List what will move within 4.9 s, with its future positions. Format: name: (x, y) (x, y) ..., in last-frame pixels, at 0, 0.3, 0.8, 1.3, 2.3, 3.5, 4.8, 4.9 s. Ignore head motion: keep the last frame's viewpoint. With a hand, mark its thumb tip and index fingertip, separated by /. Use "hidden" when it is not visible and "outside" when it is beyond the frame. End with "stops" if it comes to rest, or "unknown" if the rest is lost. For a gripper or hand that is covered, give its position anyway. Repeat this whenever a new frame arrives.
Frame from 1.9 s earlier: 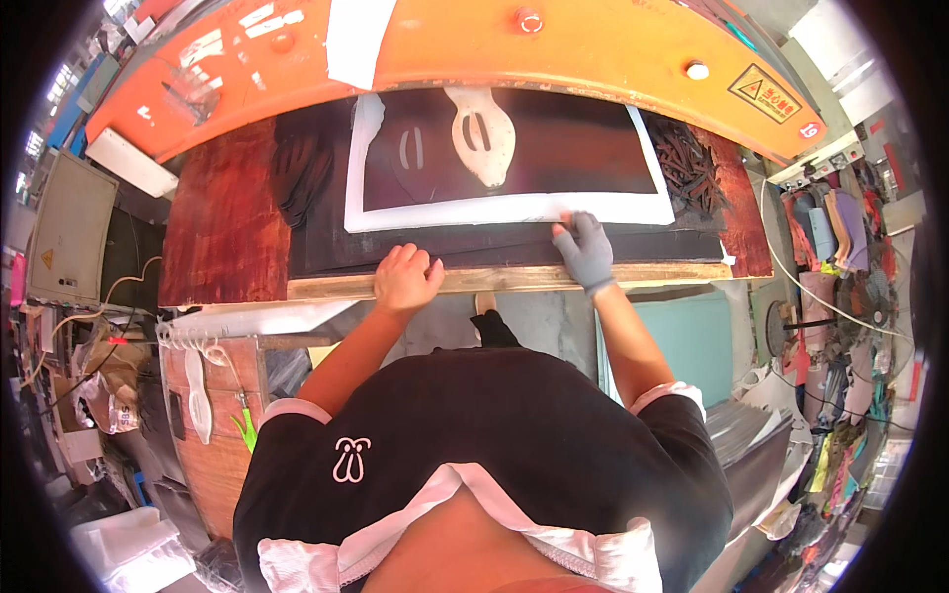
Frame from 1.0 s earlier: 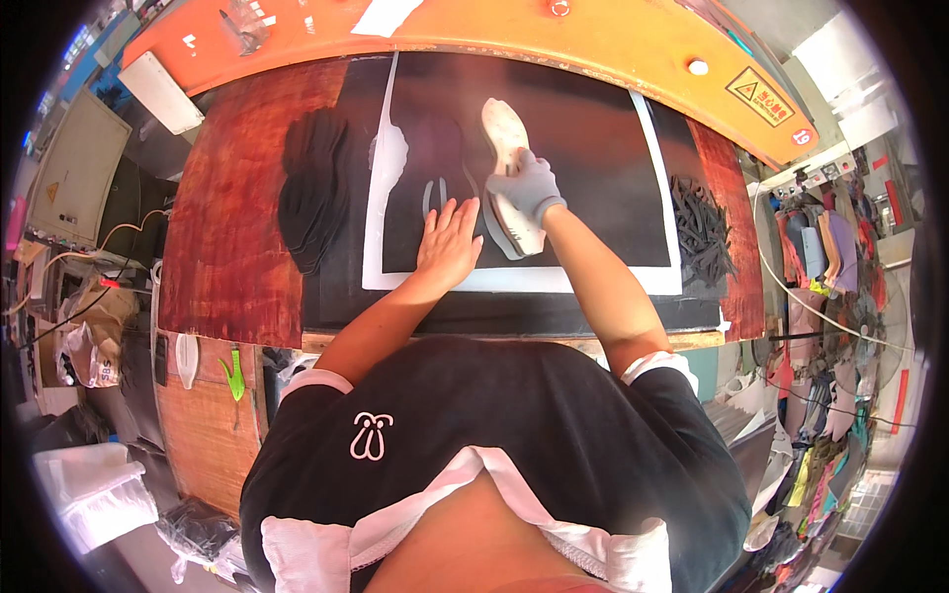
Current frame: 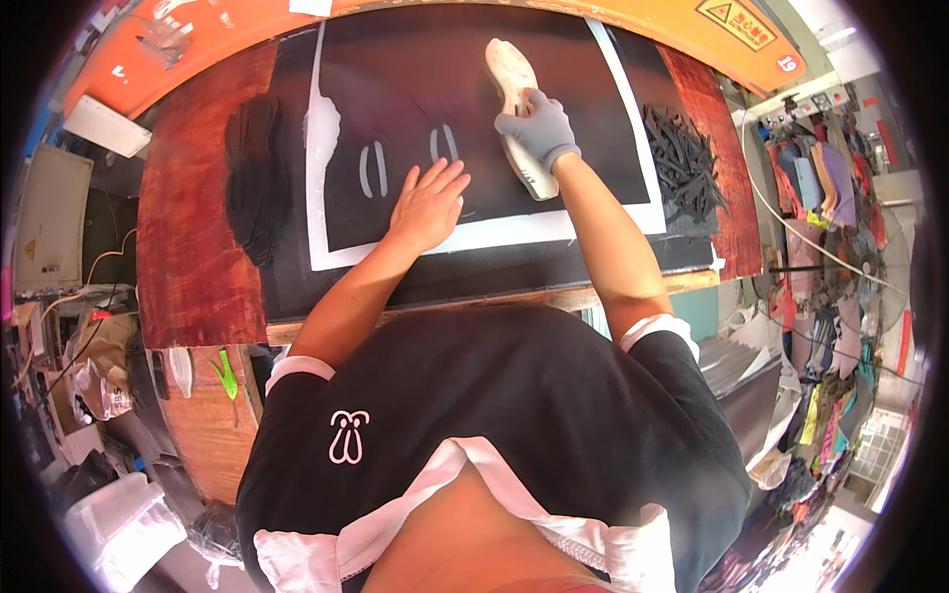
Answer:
cream sole-shaped cutting die: (522, 119) (515, 123) (522, 125) (508, 118) (508, 118) (508, 118) (568, 318) (570, 319)
red wooden sliding press table: (445, 163) (445, 163) (445, 163) (459, 165) (519, 193) (513, 338) (539, 409) (539, 409)
left hand: (456, 202)/(464, 178) (458, 200)/(464, 176) (459, 210)/(467, 186) (460, 244)/(465, 220) (476, 236)/(458, 223) (514, 399)/(495, 387) (538, 366)/(548, 344) (535, 365)/(545, 343)
right hand: (497, 125)/(522, 103) (495, 143)/(522, 115) (526, 134)/(554, 110) (567, 268)/(573, 270) (647, 170)/(643, 166) (594, 349)/(599, 350) (564, 326)/(567, 291) (566, 325)/(564, 294)

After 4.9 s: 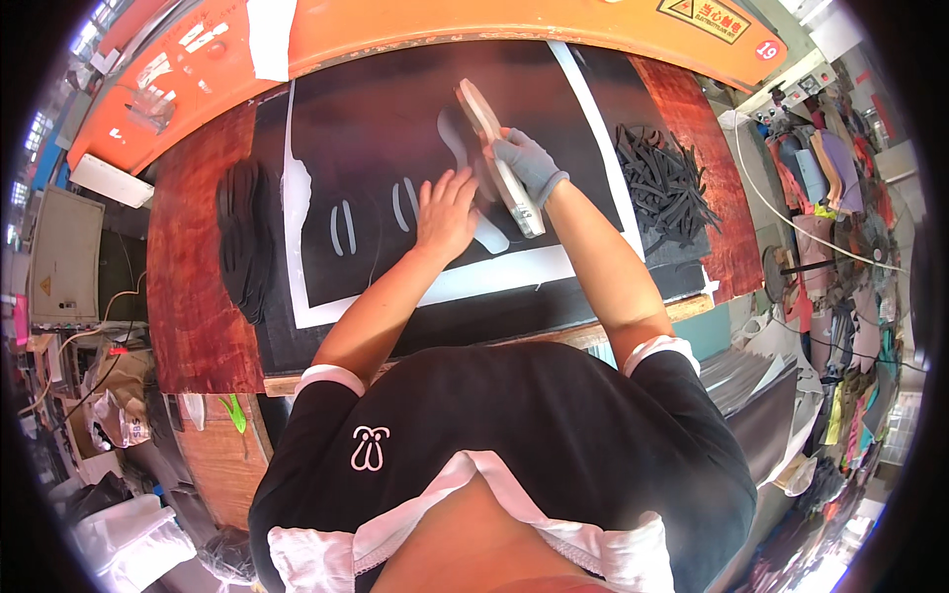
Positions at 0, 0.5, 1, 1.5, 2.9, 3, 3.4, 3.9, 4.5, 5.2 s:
cream sole-shaped cutting die: (500, 157) (538, 144) (529, 153) (537, 160) (537, 160) (537, 160) (537, 160) (537, 160) (537, 160) (561, 230)
red wooden sliding press table: (437, 205) (437, 205) (437, 205) (437, 205) (485, 248) (480, 246) (475, 230) (470, 222) (469, 310) (474, 323)
left hand: (467, 215)/(473, 180) (456, 200)/(458, 179) (488, 235)/(485, 203) (489, 230)/(486, 201) (457, 300)/(443, 299) (452, 293)/(438, 295) (438, 274)/(426, 278) (450, 287)/(426, 279) (502, 452)/(486, 442) (539, 438)/(541, 412)
right hand: (488, 146)/(492, 135) (527, 149)/(538, 130) (517, 174)/(538, 145) (577, 184)/(594, 171) (681, 171)/(668, 168) (685, 152)/(673, 146) (542, 253)/(553, 248) (548, 256)/(555, 251) (591, 400)/(597, 396) (555, 387)/(577, 343)

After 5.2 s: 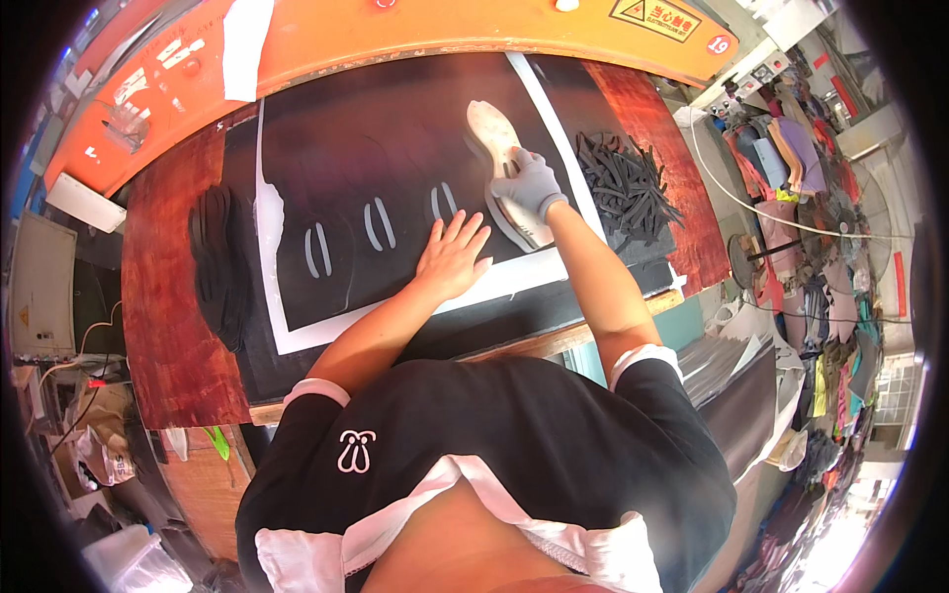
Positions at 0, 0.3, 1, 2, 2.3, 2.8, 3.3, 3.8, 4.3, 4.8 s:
cream sole-shaped cutting die: (509, 172) (505, 163) (513, 160) (545, 166) (589, 158) (590, 169) (577, 178) (559, 154) (549, 160) (575, 157)
left hand: (485, 265)/(484, 228) (493, 245)/(476, 213) (474, 212)/(474, 228) (481, 217)/(469, 216) (480, 218)/(467, 214) (477, 217)/(465, 213) stops
right hand: (495, 188)/(513, 155) (513, 161)/(511, 142) (545, 139)/(523, 132) (548, 180)/(564, 144) (608, 149)/(584, 145) (632, 166)/(615, 163) (618, 215)/(608, 223) (588, 188)/(593, 182) (551, 198)/(585, 173) (595, 153)/(575, 150)

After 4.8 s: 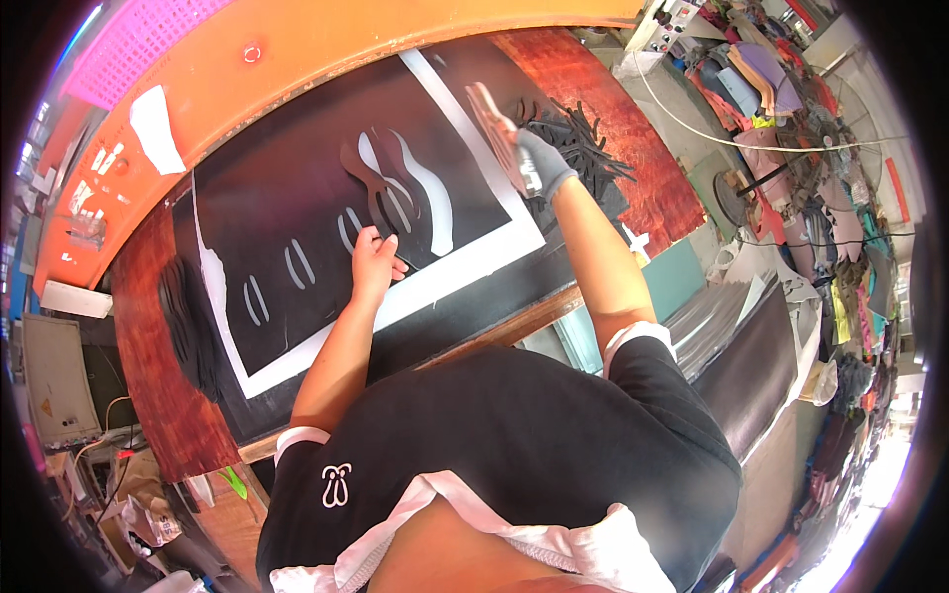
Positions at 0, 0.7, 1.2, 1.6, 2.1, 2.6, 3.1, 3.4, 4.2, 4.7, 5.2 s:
cream sole-shaped cutting die: (504, 139) (506, 116) (482, 126) (482, 126) (474, 121) stops
large black material sheet: (341, 200) (341, 200) (341, 200) (341, 200) (341, 200) (341, 200) (341, 200) (341, 200) (341, 200) (326, 238) (295, 252)
bunch of black slotted cut pieces: (384, 194) (384, 194) (384, 194) (384, 194) (391, 280) (368, 98) (359, 213) (357, 201) (370, 0) (301, 270) (294, 274)
left hand: (393, 236)/(388, 232) (393, 240)/(388, 236) (391, 239)/(387, 236) (389, 241)/(384, 238) (382, 308)/(383, 299) (351, 303)/(365, 299) (369, 252)/(382, 255) (381, 236)/(382, 227) (388, 290)/(375, 264) (342, 333)/(365, 334) (320, 318)/(333, 312)
right hand: (508, 133)/(493, 135) (536, 111)/(508, 102) (515, 127)/(533, 116) (474, 179)/(507, 146) (427, 292)/(417, 237) (387, 58)/(388, 63) (399, 244)/(380, 231) (396, 225)/(393, 209) outside (347, 306)/(332, 294) (335, 295)/(325, 284)

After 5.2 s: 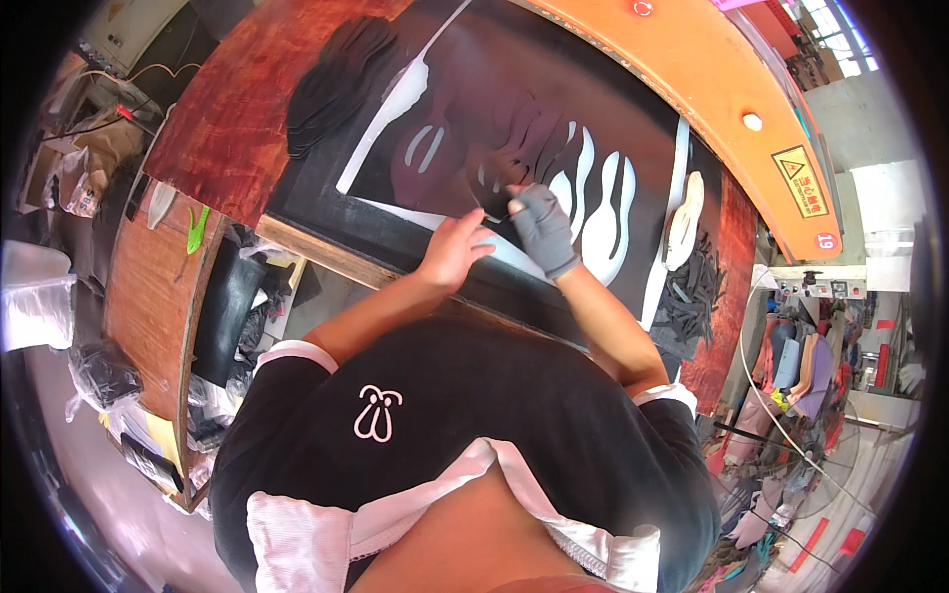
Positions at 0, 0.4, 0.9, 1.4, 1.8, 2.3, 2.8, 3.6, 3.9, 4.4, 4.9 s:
large black material sheet: (522, 148) (513, 140) (509, 139) (476, 143) (476, 138) (487, 122) (489, 116) (489, 115) (489, 115) (534, 155) (540, 176)
bunch of black slotted cut pieces: (512, 163) (558, 134) (651, 42) (513, 64) (406, 152) (541, 47) (644, 1) (282, 77) stops
left hand: (474, 208)/(484, 215) (463, 217)/(480, 228) (454, 243)/(476, 251) (370, 218)/(379, 226) (378, 205)/(399, 204) (373, 203)/(388, 217) (365, 213)/(363, 199) (368, 201)/(359, 178) (361, 204)/(349, 182) (343, 187)/(338, 181) (325, 246)/(329, 240)
right hand: (512, 209)/(512, 193) (590, 112)/(588, 130) (709, 26)/(699, 39) (542, 58)/(547, 58) (407, 208)/(404, 179) (597, 20)/(582, 21) outside (270, 135)/(272, 111) (355, 146)/(355, 119) (613, 303)/(635, 301) (624, 349)/(618, 347)

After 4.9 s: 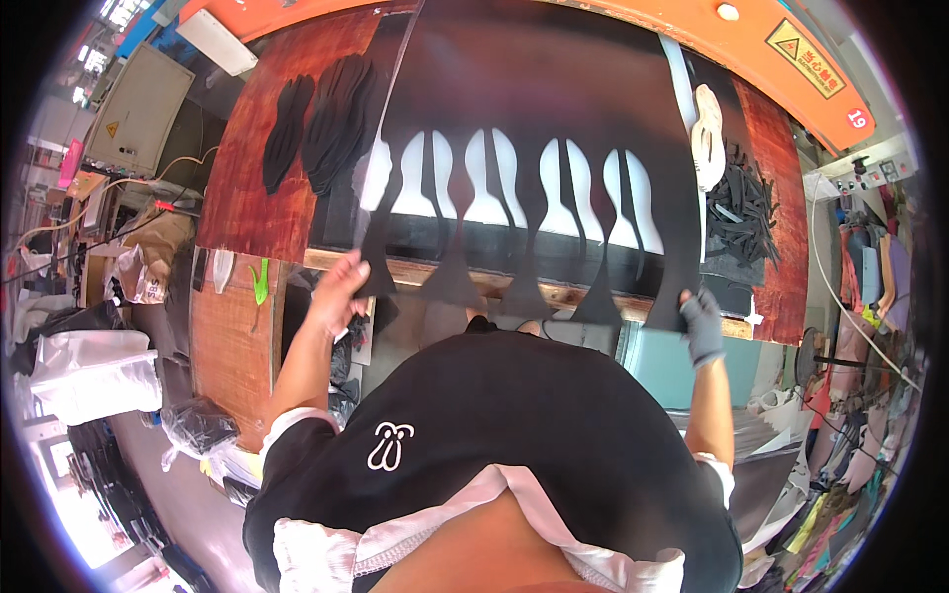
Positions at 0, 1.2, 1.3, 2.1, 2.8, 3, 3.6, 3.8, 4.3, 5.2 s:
cream sole-shaped cutting die: (707, 138) (707, 138) (707, 138) (707, 142) (465, 102) (433, 105) (417, 106) (428, 109) (423, 110) (403, 105)
left hand: (362, 265)/(366, 260) (441, 188)/(434, 152) (440, 188)/(435, 151) (386, 221)/(383, 199) (393, 218)/(397, 196) (396, 219)/(400, 197) (411, 97)/(412, 80) (440, 58)/(439, 45) (447, 49)/(457, 46) (363, 118)/(368, 105)
right hand: (684, 293)/(679, 293) (618, 224)/(642, 202) (622, 223)/(645, 202) (696, 128)/(715, 135) (461, 84)/(484, 85) (424, 97)/(467, 88) (435, 156)/(473, 120) (424, 200)/(457, 141) (421, 200)/(443, 147) (419, 187)/(440, 141)

